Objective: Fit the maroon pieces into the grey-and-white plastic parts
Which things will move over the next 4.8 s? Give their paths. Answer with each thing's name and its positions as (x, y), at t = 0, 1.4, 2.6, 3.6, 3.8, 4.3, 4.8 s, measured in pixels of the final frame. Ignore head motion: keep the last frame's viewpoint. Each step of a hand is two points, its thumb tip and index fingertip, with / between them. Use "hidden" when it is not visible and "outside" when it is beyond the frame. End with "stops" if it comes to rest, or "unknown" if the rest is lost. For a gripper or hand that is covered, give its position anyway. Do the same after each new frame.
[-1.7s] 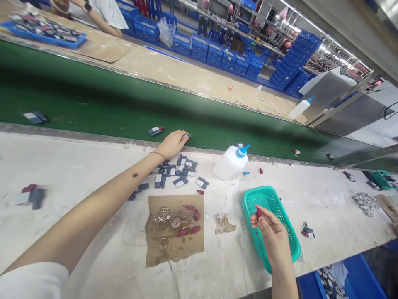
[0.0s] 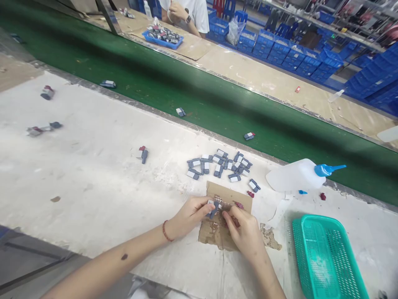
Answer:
grey-and-white plastic part: (214, 206) (220, 215) hidden (229, 135) stops
grey-and-white plastic part: (180, 112) (180, 112) (180, 112) (225, 179) (218, 193) (210, 193) (215, 198)
maroon plastic piece: hidden (226, 212) hidden (236, 136) stops
maroon plastic piece: hidden hidden (322, 269) (239, 223) (226, 216) (220, 211) (223, 211)
left hand: (216, 202)/(209, 218) (224, 217)/(212, 229) (215, 130)/(213, 120) (227, 175)/(223, 178) (220, 196)/(219, 194) (218, 198)/(217, 191) (219, 202)/(217, 196)
right hand: (225, 211)/(231, 227) (217, 225)/(222, 196) (305, 258)/(298, 255) (237, 216)/(241, 225) (225, 209)/(231, 224) (222, 208)/(227, 224) (224, 205)/(231, 221)

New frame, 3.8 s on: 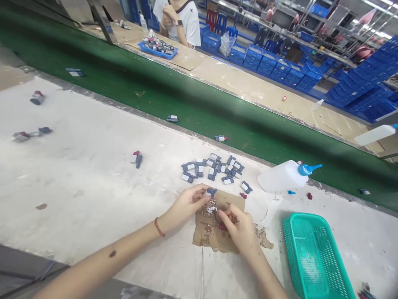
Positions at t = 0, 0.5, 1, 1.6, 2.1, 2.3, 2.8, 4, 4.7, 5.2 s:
grey-and-white plastic part: (211, 192) (202, 191) (207, 196) (206, 201) (210, 212) (211, 214) (221, 214) (239, 142) stops
grey-and-white plastic part: (172, 118) (172, 118) (172, 118) (172, 118) (172, 118) (172, 118) (172, 118) (248, 152) (218, 200) (198, 192)
maroon plastic piece: (219, 214) (211, 209) (214, 209) (223, 210) (220, 214) (219, 214) (229, 215) (244, 145) stops
maroon plastic piece: hidden hidden hidden hidden hidden hidden hidden (294, 259) (263, 233) (218, 214)
left hand: (214, 197)/(213, 196) (211, 198)/(211, 193) (213, 202)/(211, 197) (216, 215)/(218, 201) (217, 220)/(222, 213) (216, 222)/(221, 214) (219, 221)/(224, 217) (240, 149)/(240, 150) (218, 204)/(214, 202) (211, 202)/(211, 195)
right hand: (218, 209)/(225, 223) (215, 209)/(220, 224) (217, 206)/(224, 221) (232, 203)/(234, 216) (229, 209)/(231, 224) (224, 208)/(227, 224) (231, 209)/(224, 220) (291, 260)/(287, 258) (266, 228)/(264, 236) (218, 209)/(222, 223)

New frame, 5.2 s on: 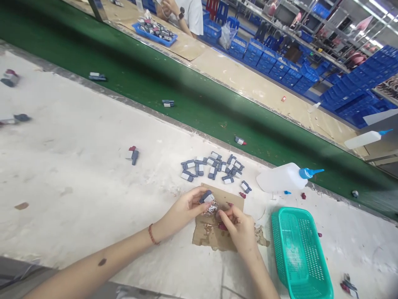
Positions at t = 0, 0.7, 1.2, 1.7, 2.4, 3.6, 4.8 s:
grey-and-white plastic part: (208, 198) (206, 201) (213, 215) (212, 218) (219, 219) (237, 141) (263, 153)
grey-and-white plastic part: (168, 103) (168, 103) (168, 103) (168, 103) (168, 103) (168, 103) (210, 200)
maroon plastic piece: (219, 214) (218, 210) (223, 216) (218, 218) (220, 214) (238, 138) (265, 150)
maroon plastic piece: hidden hidden hidden hidden hidden (287, 264) (219, 215)
left hand: (214, 203)/(212, 196) (211, 203)/(216, 197) (213, 217)/(221, 212) (215, 220)/(217, 223) (221, 218)/(228, 215) (233, 143)/(232, 137) (213, 206)/(210, 200)
right hand: (219, 209)/(223, 223) (219, 206)/(222, 220) (227, 206)/(230, 221) (218, 210)/(221, 223) (211, 223)/(213, 199) (288, 268)/(281, 267) (219, 212)/(222, 223)

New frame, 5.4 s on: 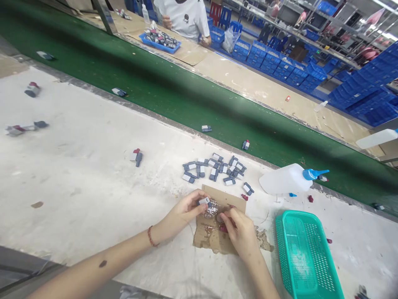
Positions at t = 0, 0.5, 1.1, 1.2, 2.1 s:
grey-and-white plastic part: (205, 202) (210, 213) (210, 221) (210, 221) hidden
left hand: (212, 204)/(210, 199) (213, 216)/(215, 215) (215, 224)/(216, 227) (214, 224)/(217, 227) (228, 132)/(229, 131)
right hand: (223, 213)/(223, 226) (231, 212)/(231, 221) (220, 217)/(218, 224) (218, 218)/(217, 227) (251, 212)/(243, 212)

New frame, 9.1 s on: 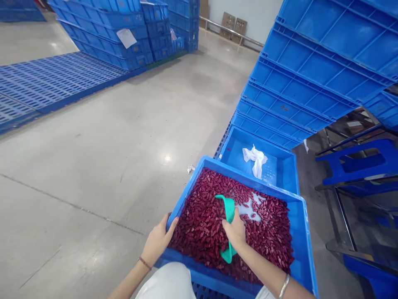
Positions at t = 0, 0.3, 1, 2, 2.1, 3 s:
green plastic basket: (228, 226) (229, 221) (222, 226) (237, 208) stops
left hand: (177, 218)/(176, 218) (181, 223)/(178, 208) (232, 218)/(234, 204) (223, 238)/(221, 232) (224, 239)/(223, 234) (241, 200)/(242, 195)
right hand: (224, 220)/(228, 211) (230, 217)/(228, 209) (237, 218)/(232, 216) (230, 246)/(232, 231) (227, 248)/(228, 233) (247, 208)/(247, 197)

